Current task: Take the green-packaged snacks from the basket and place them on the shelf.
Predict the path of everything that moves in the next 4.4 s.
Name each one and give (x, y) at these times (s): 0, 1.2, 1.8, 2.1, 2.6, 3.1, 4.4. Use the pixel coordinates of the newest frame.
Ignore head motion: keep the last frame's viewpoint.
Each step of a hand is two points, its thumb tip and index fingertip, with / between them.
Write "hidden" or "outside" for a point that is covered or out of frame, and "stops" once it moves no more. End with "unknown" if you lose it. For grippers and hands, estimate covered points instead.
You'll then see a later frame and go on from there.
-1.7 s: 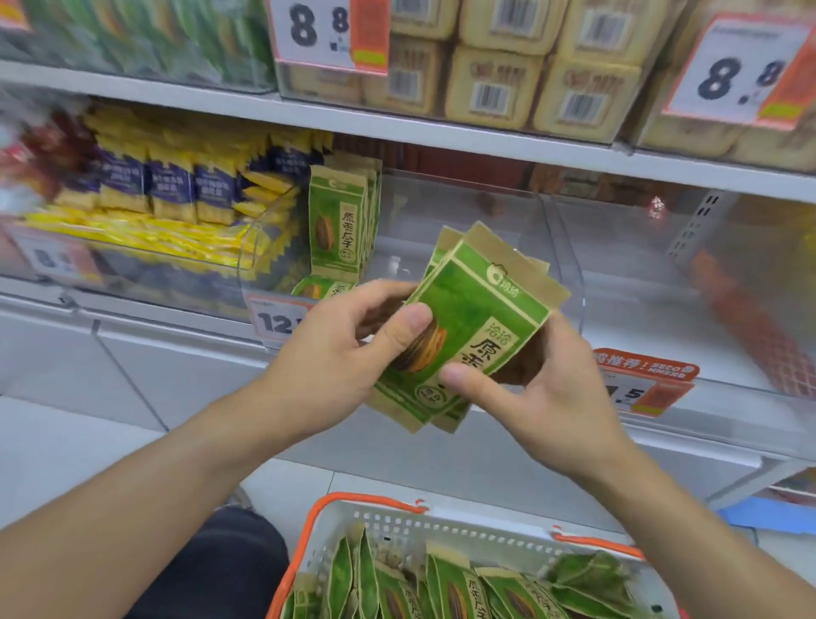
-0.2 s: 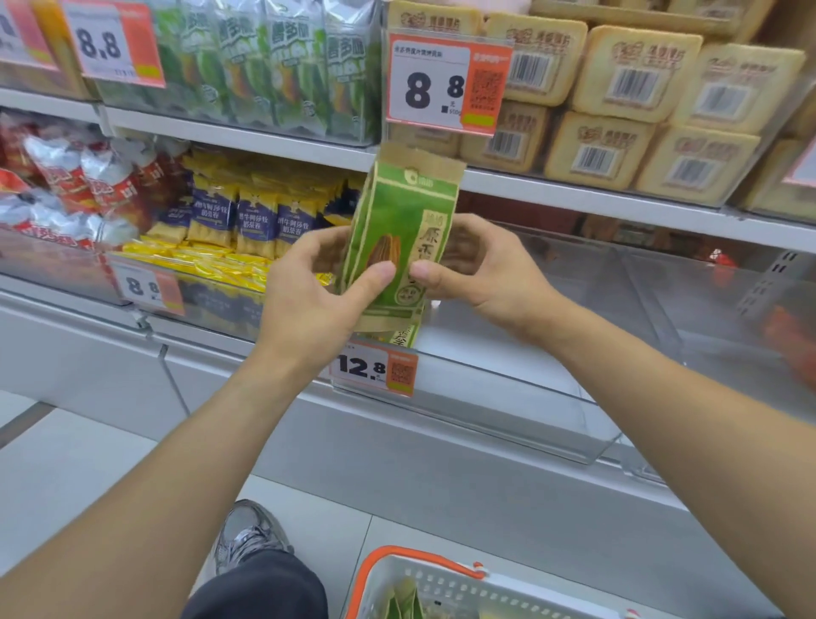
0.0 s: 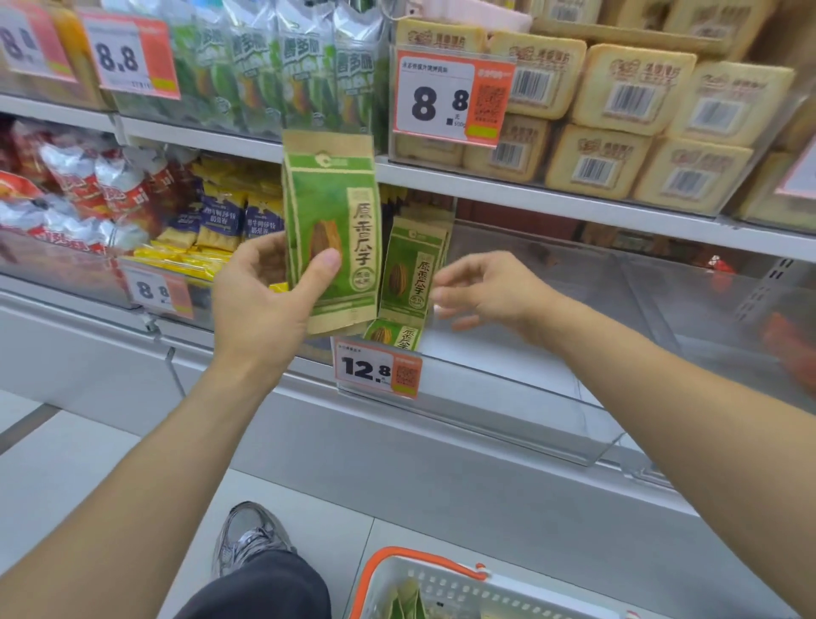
bunch of green sunflower seed packets: (331, 232) (342, 273) (346, 275) (345, 273) (366, 278) (348, 279) (331, 253)
small bunch of green sunflower seed packets: (393, 334) (397, 327) (430, 292) (447, 308) (425, 294) (441, 277) (412, 342)
left hand: (337, 251)/(306, 240) (341, 282)/(309, 266) (346, 285)/(314, 268) (350, 279)/(313, 268) (366, 285)/(330, 271) (350, 283)/(315, 270) (340, 263)/(320, 252)
right hand: (430, 299)/(434, 288) (401, 329)/(396, 327) (448, 288)/(439, 282) (468, 330)/(452, 312) (426, 305)/(437, 290) (454, 288)/(463, 275) (416, 350)/(431, 347)

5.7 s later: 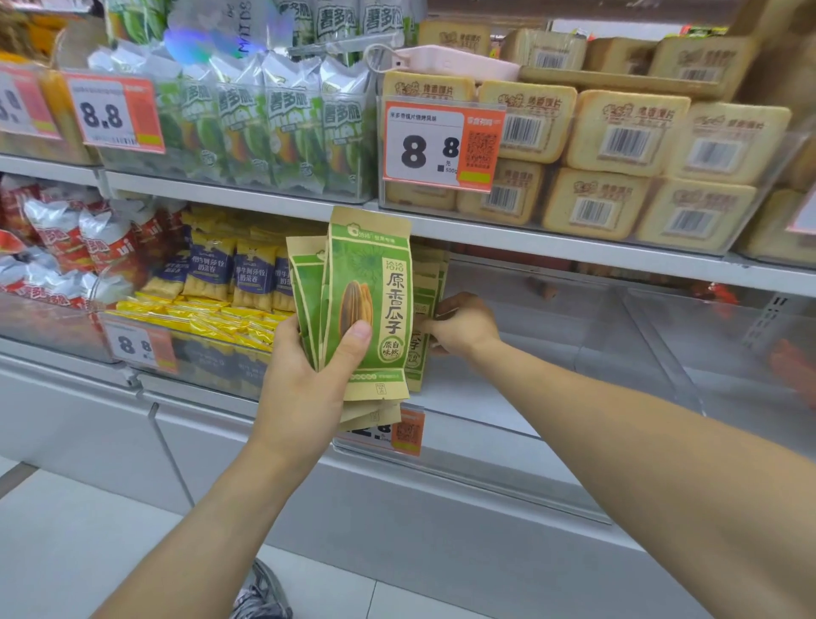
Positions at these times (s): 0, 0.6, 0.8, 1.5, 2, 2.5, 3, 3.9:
bunch of green sunflower seed packets: (361, 313) (423, 306) (433, 313) (392, 363) (396, 340) (387, 351) (388, 348) (387, 366)
small bunch of green sunflower seed packets: (421, 329) (412, 317) (409, 313) (398, 298) stops
left hand: (365, 328)/(342, 307) (425, 323)/(400, 284) (400, 340)/(379, 294) (371, 368)/(343, 325) (370, 366)/(340, 325) (375, 364)/(345, 324) (373, 365)/(345, 324) (345, 363)/(340, 330)
right hand: (412, 319)/(437, 315) (410, 305)/(395, 296) (418, 324)/(444, 267) (370, 361)/(379, 370) (374, 350)/(406, 315) (364, 376)/(379, 321) (365, 376)/(408, 293) (410, 362)/(468, 297)

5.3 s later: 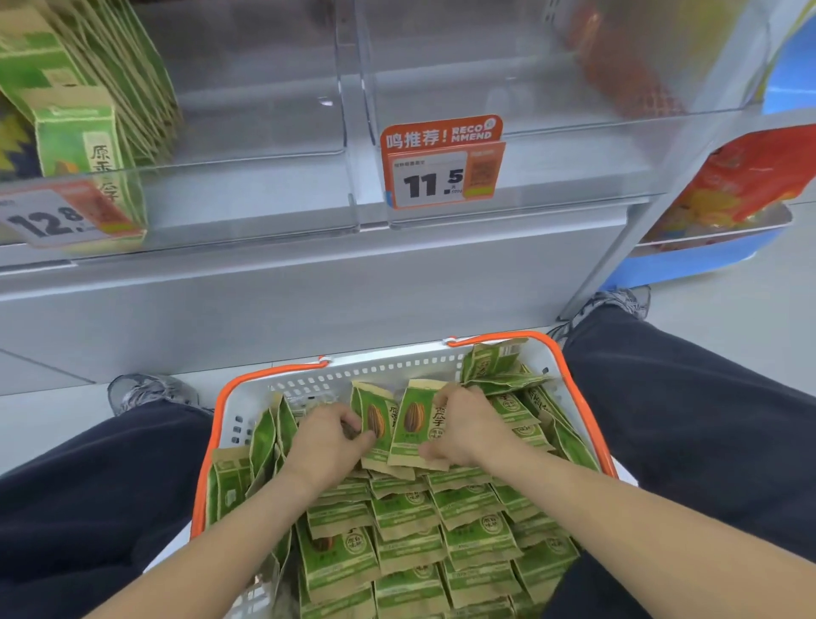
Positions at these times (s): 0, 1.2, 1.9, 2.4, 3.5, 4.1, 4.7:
bunch of green sunflower seed packets: (398, 428) (317, 357) (213, 264) outside (53, 126) (39, 125) (25, 132)
left hand: (373, 434)/(363, 433) (296, 379)/(305, 332) (149, 271)/(185, 233) outside outside outside outside
right hand: (420, 457)/(438, 397) (338, 339)/(355, 307) (180, 284)/(237, 234) (10, 67)/(34, 0) (45, 148)/(116, 105) (34, 149)/(78, 87) (28, 162)/(49, 46)

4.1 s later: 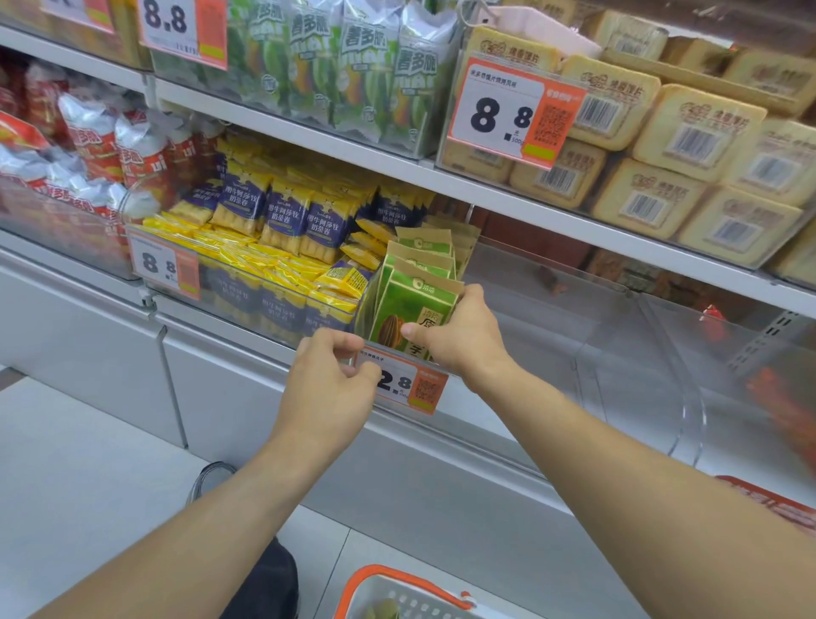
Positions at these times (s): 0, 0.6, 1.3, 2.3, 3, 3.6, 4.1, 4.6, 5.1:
bunch of green sunflower seed packets: (414, 313) (411, 317) (426, 314) (405, 316) (397, 320) stops
left hand: (364, 358)/(358, 339) (366, 361)/(361, 343) (368, 358)/(362, 340) (423, 288)/(422, 269) (417, 296)/(437, 279) (422, 275)/(415, 244) (408, 265)/(404, 231) outside outside
right hand: (403, 326)/(447, 300) (400, 336)/(457, 279) (407, 327)/(454, 287) (409, 340)/(441, 300) (407, 346)/(453, 292) (406, 356)/(447, 297) (462, 329)/(496, 290) outside outside

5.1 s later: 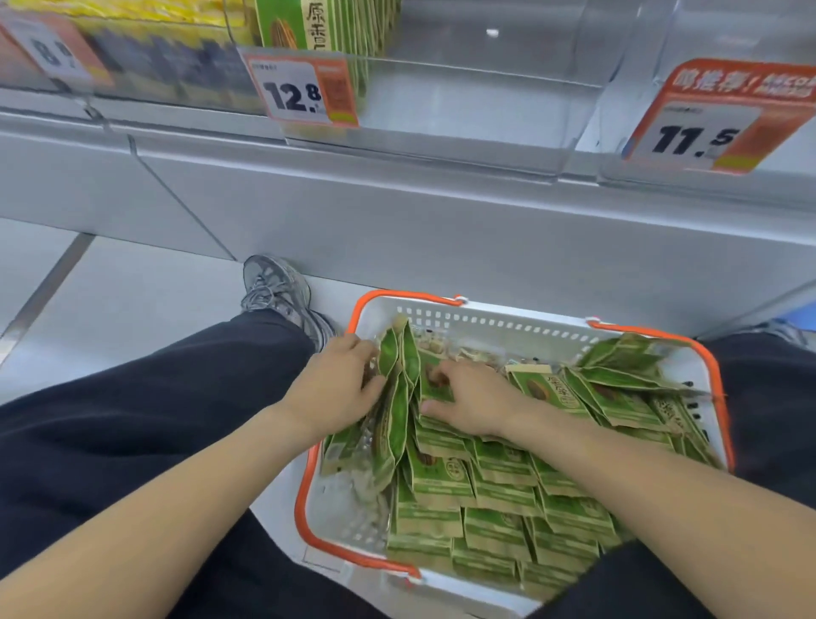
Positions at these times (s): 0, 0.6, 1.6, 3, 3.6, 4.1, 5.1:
bunch of green sunflower seed packets: (386, 408) (382, 419) (395, 413) (502, 301) (493, 299) (444, 173) (362, 97)
left hand: (384, 373)/(379, 351) (372, 413)/(370, 420) (428, 395)/(398, 345) (430, 294)/(442, 294) (476, 288)/(466, 279) (436, 143)/(448, 129) (328, 70)/(376, 103)
right hand: (417, 405)/(431, 373) (379, 420)/(374, 352) (441, 401)/(436, 365) (603, 304)/(604, 295) (515, 328)/(528, 295) (462, 259)/(490, 169) (386, 42)/outside

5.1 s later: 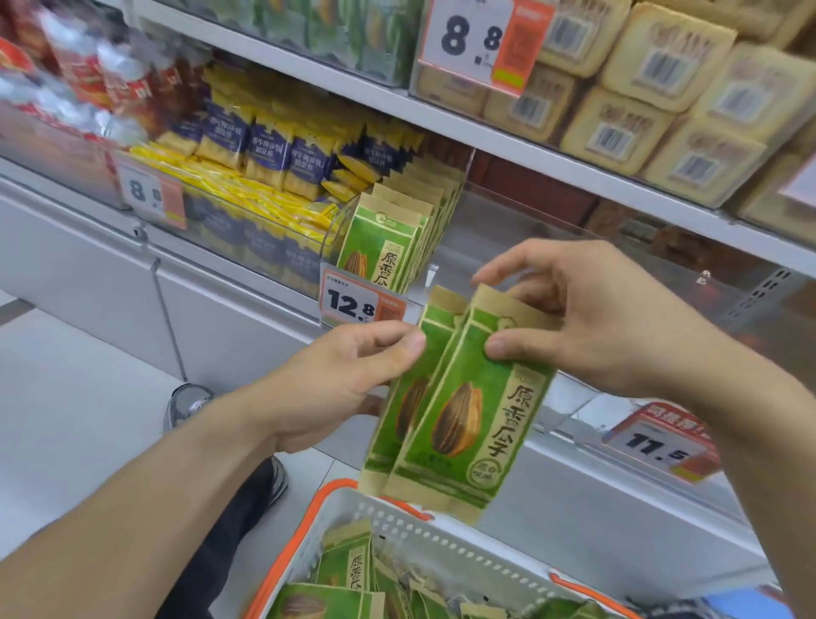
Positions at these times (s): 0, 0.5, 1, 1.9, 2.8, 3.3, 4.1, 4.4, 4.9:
bunch of green sunflower seed packets: (465, 402) (396, 389) (416, 189) (372, 257) (386, 254) (379, 249) (373, 251) (359, 255) (359, 255)
left hand: (422, 344)/(441, 366) (399, 298)/(399, 269) (347, 294)/(332, 237) (354, 293)/(328, 228) (386, 296)/(377, 211) (381, 301)/(372, 217) (370, 300)/(367, 238) (399, 367)/(406, 367) (395, 601)/(383, 553)
right hand: (477, 350)/(472, 290) (410, 372)/(405, 295) (410, 199)/(439, 150) (359, 221)/(383, 227) (427, 221)/(426, 225) (412, 204)/(415, 195) (394, 272)/(399, 243) (447, 444)/(446, 429) outside

